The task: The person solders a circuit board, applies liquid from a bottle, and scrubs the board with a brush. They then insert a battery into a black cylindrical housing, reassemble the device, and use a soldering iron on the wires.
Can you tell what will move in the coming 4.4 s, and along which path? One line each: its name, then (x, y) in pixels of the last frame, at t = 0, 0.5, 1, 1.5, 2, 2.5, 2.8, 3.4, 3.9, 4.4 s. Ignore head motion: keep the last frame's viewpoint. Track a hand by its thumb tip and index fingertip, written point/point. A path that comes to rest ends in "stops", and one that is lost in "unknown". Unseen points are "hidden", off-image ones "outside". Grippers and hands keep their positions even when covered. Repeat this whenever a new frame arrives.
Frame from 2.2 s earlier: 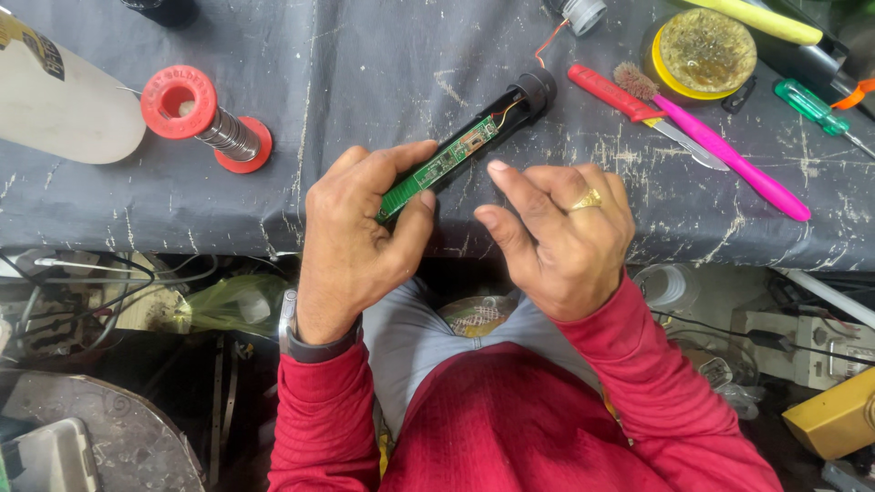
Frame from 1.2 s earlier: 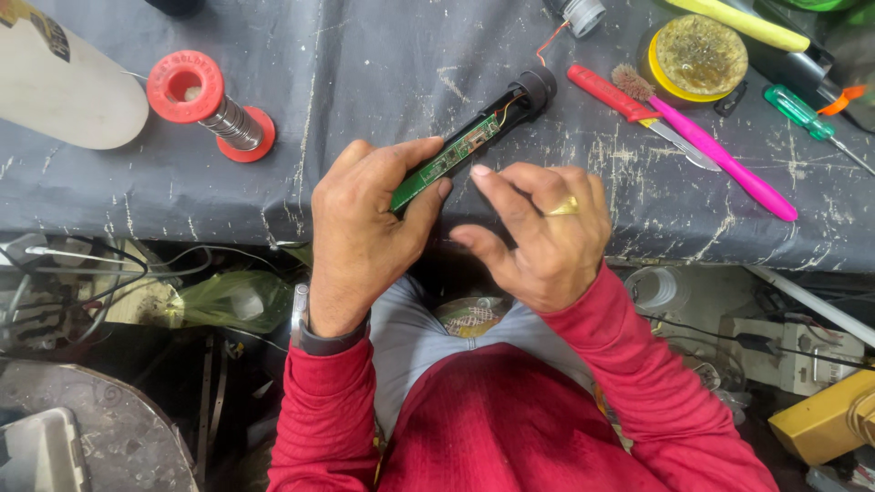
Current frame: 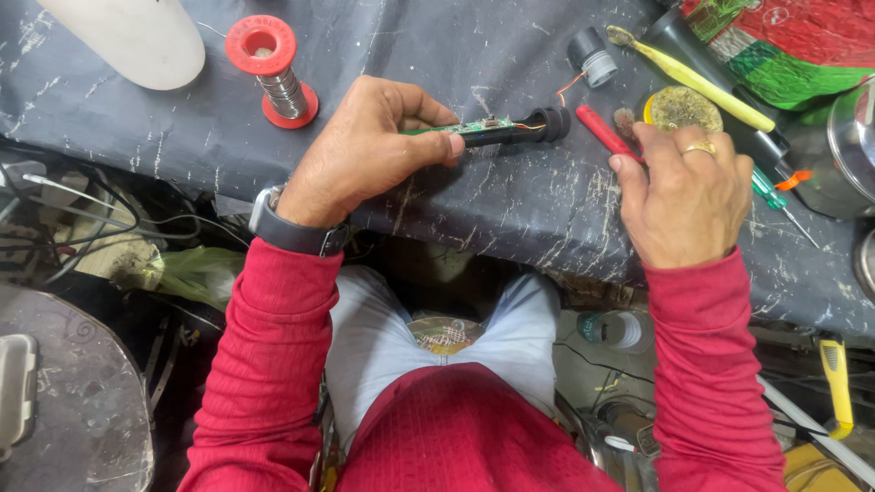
black cylindrical housing with green circuit board: (479, 135) (477, 136) (479, 136) (473, 138) (473, 138) (473, 141) (480, 138) (495, 141) (488, 125) (463, 105)
red-handled knife: (610, 138) (609, 131) (722, 138) (608, 156) (594, 164) (588, 167) (569, 198) (560, 213) (686, 216) (666, 74)
left hand: (453, 143)/(455, 133) (453, 141)/(456, 135) (450, 139)/(456, 138) (453, 143)/(453, 140) (455, 142)/(453, 138) (457, 148)/(453, 136) (459, 155)/(454, 135) (469, 162)/(469, 137) (467, 151)/(462, 112) (446, 140)/(435, 92)
right hand: (619, 164)/(639, 136) (621, 157)/(658, 111) (707, 138)/(722, 128) (571, 152)/(637, 137) (562, 158)/(612, 150) (552, 163)/(603, 155) (535, 187)/(588, 182) (522, 205)/(568, 205) (634, 200)/(710, 188) (639, 114)/(667, 136)

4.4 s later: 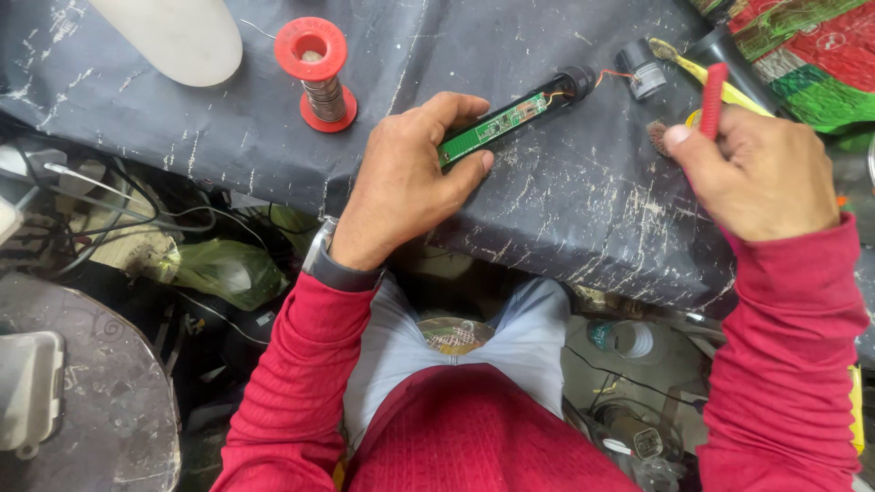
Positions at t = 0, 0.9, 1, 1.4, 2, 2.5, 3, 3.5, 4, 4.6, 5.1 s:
black cylindrical housing with green circuit board: (509, 120) (517, 139) (525, 140) (521, 148) (536, 112) (540, 103) (553, 122) (538, 128) (539, 125) (543, 117) (535, 126)
red-handled knife: (712, 104) hidden hidden hidden (667, 162) stops
blue and white battery: hidden (490, 145) (490, 145) (490, 145) (502, 132) (500, 143) (596, 126) (595, 142) (593, 157) (616, 78) (638, 7)
blue and white battery: hidden (549, 147) (549, 147) (549, 147) (549, 147) (549, 147) (549, 147) (549, 147) (549, 147) (511, 144) (573, 37)
left hand: (487, 154)/(481, 105) (467, 147)/(481, 118) (464, 167)/(467, 126) (465, 173)/(469, 116) (480, 169)/(489, 128) (488, 171)/(490, 134) (497, 176)/(500, 137) (509, 167)/(497, 134) (507, 167)/(495, 128) (487, 178)/(500, 124) (495, 184)/(491, 124)
right hand: (677, 141)/(701, 164) (537, 151)/(550, 117) (538, 154)/(550, 118) (515, 157)/(528, 134) (510, 118)/(535, 127) (510, 114)/(539, 123) (627, 110)/(645, 90) (571, 128)/(569, 101) (545, 145)/(555, 112) (508, 159)/(534, 125) (574, 22)/(597, 18)

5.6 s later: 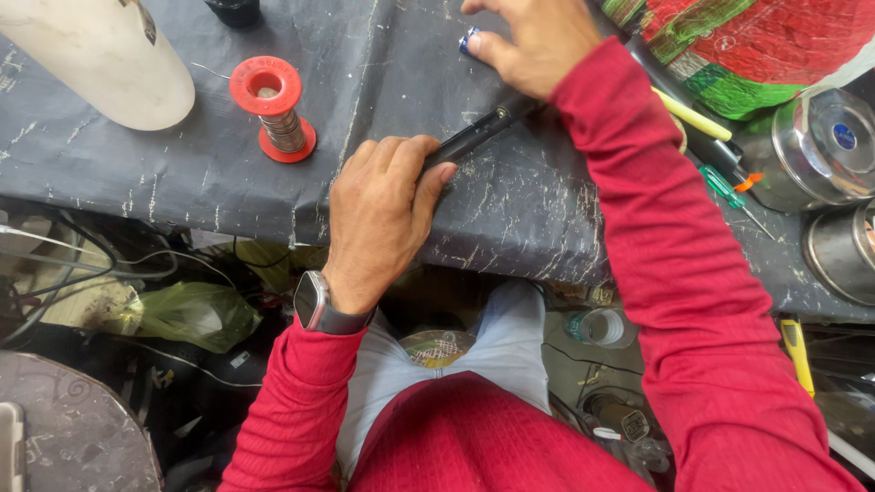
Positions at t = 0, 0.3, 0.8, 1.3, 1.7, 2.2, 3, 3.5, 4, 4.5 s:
black cylindrical housing with green circuit board: (492, 124) (488, 133) (469, 147) (491, 135) (500, 134) (475, 144) (457, 156) (498, 142) (500, 145) (519, 144)
blue and white battery: (519, 40) (498, 46) stops
blue and white battery: (469, 41) (489, 57) stops
left hand: (447, 164)/(433, 143) (440, 130)/(426, 143) (447, 170)/(443, 134) (437, 178)/(437, 131) (436, 178)/(435, 128) (430, 182)/(422, 105) (438, 182)/(439, 141) (445, 185)/(442, 143) (442, 178)/(446, 138) (498, 168)/(492, 122)
right hand: (475, 49)/(473, 15) (512, 128)/(519, 107) (473, 158)/(470, 137) (505, 138)/(506, 83) (544, 133)/(556, 63) (468, 152)/(481, 106) (445, 160)/(470, 137) (541, 145)/(555, 80) (537, 160)/(547, 95) (540, 158)/(561, 104)

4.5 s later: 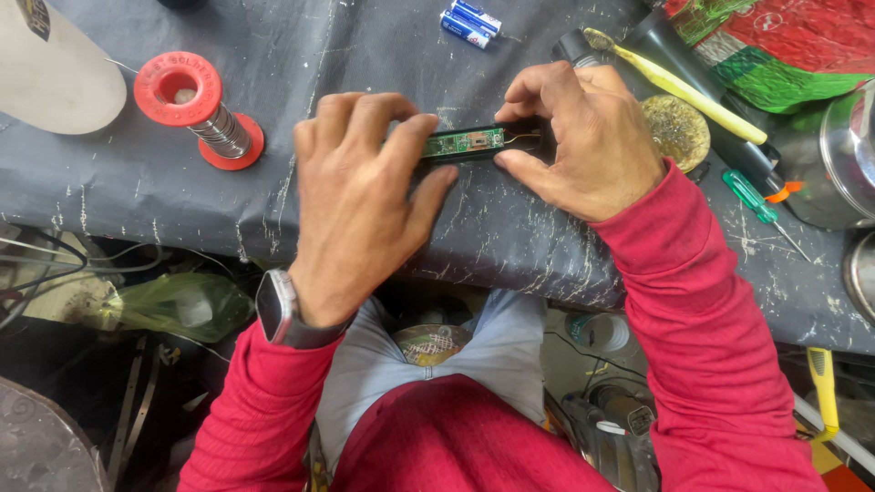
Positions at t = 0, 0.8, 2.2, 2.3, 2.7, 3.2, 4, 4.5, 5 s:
black cylindrical housing with green circuit board: (472, 142) (535, 139) (454, 138) (444, 142) (420, 146) (438, 150) (431, 153) (414, 156) (407, 160)
left hand: (444, 173)/(431, 120) (475, 142)/(467, 114) (406, 124)/(407, 96) (396, 139)/(393, 101) (358, 179)/(337, 138) (377, 196)/(348, 157) (366, 181)/(354, 148) (340, 172)/(351, 156) (334, 172)/(348, 157)
right hand: (505, 155)/(523, 93) (506, 156)/(536, 86) (508, 149)/(511, 75) (502, 149)/(506, 78) (496, 153)/(499, 88) (472, 163)/(475, 102) (412, 165)/(408, 140) (410, 164)/(413, 142) (393, 175)/(404, 138)

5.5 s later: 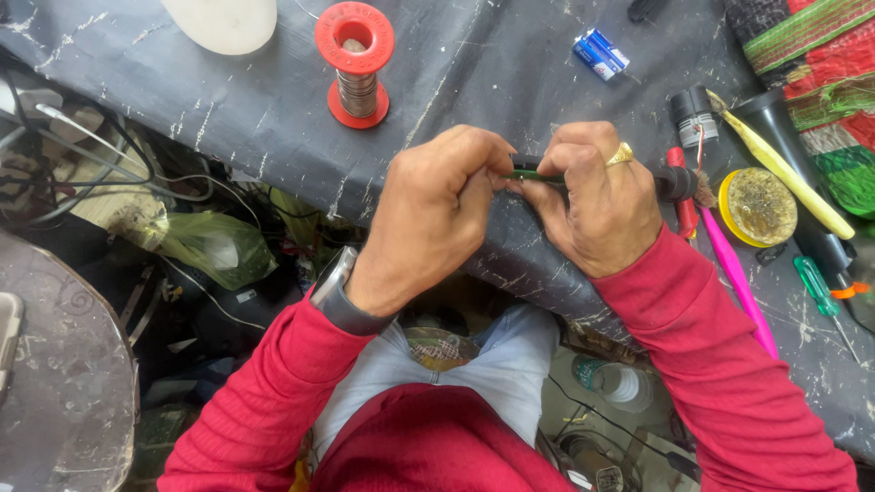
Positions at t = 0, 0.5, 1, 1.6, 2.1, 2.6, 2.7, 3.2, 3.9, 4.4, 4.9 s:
black cylindrical housing with green circuit board: (547, 175) (555, 177) (561, 165) (620, 183) (608, 176) (605, 168) (615, 170) (575, 154) (549, 153) (528, 155) (527, 156)
green-handled screwdriver: (826, 302) (826, 302) (826, 302) (826, 302) (826, 302) (822, 291) (831, 297) (674, 185) (569, 143) (545, 139) (544, 141)
left hand: (478, 169)/(499, 163) (499, 185)/(509, 155) (504, 170)/(515, 110) (551, 188)/(560, 137) (548, 184)/(556, 139) (542, 189)/(551, 135) (543, 188)/(550, 138) (508, 172)/(513, 128) (517, 176)/(525, 131) stops
right hand: (520, 174)/(555, 152) (554, 185)/(568, 176) (554, 189)/(573, 164) (837, 212)/(856, 193) outside (807, 301)/(835, 288) (795, 271)/(819, 253) (674, 208)/(682, 179) (586, 170)/(587, 146) (567, 162)/(553, 134) (563, 162)/(551, 136)

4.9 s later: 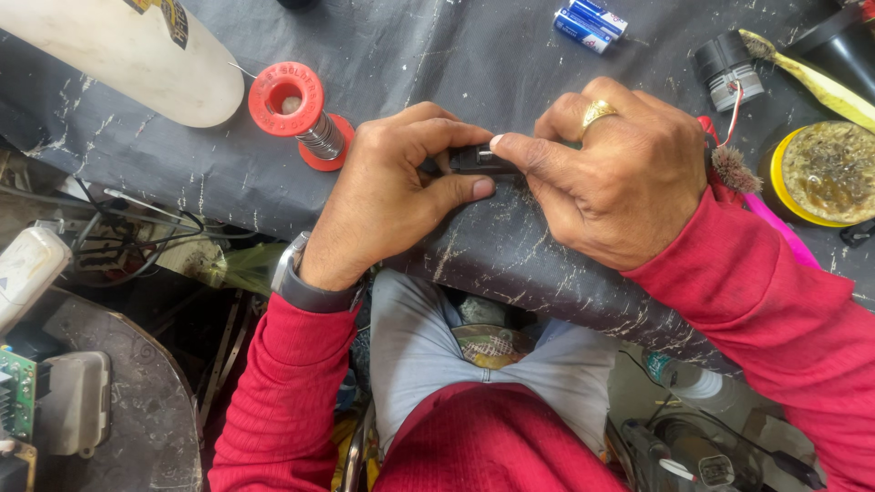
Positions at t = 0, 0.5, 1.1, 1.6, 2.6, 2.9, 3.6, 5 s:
black cylindrical housing with green circuit board: (492, 161) (484, 164) (481, 169) (482, 171) (588, 44) (606, 37) (597, 160) (630, 221)
green-handled screwdriver: (487, 153) (485, 158) (483, 165) (484, 167) hidden hidden hidden (679, 177)
left hand: (488, 189)/(489, 135) (487, 192)/(492, 141) (485, 193)/(489, 145) (487, 196)/(491, 149) (494, 10)/outside outside (566, 213)/(580, 132) (641, 229)/(639, 164)
right hand: (526, 167)/(498, 144) (534, 171)/(497, 148) (528, 174)/(494, 147) (523, 177)/(495, 150) (594, 158)/(640, 55) outside (652, 175)/(647, 119) (693, 201)/(697, 177)

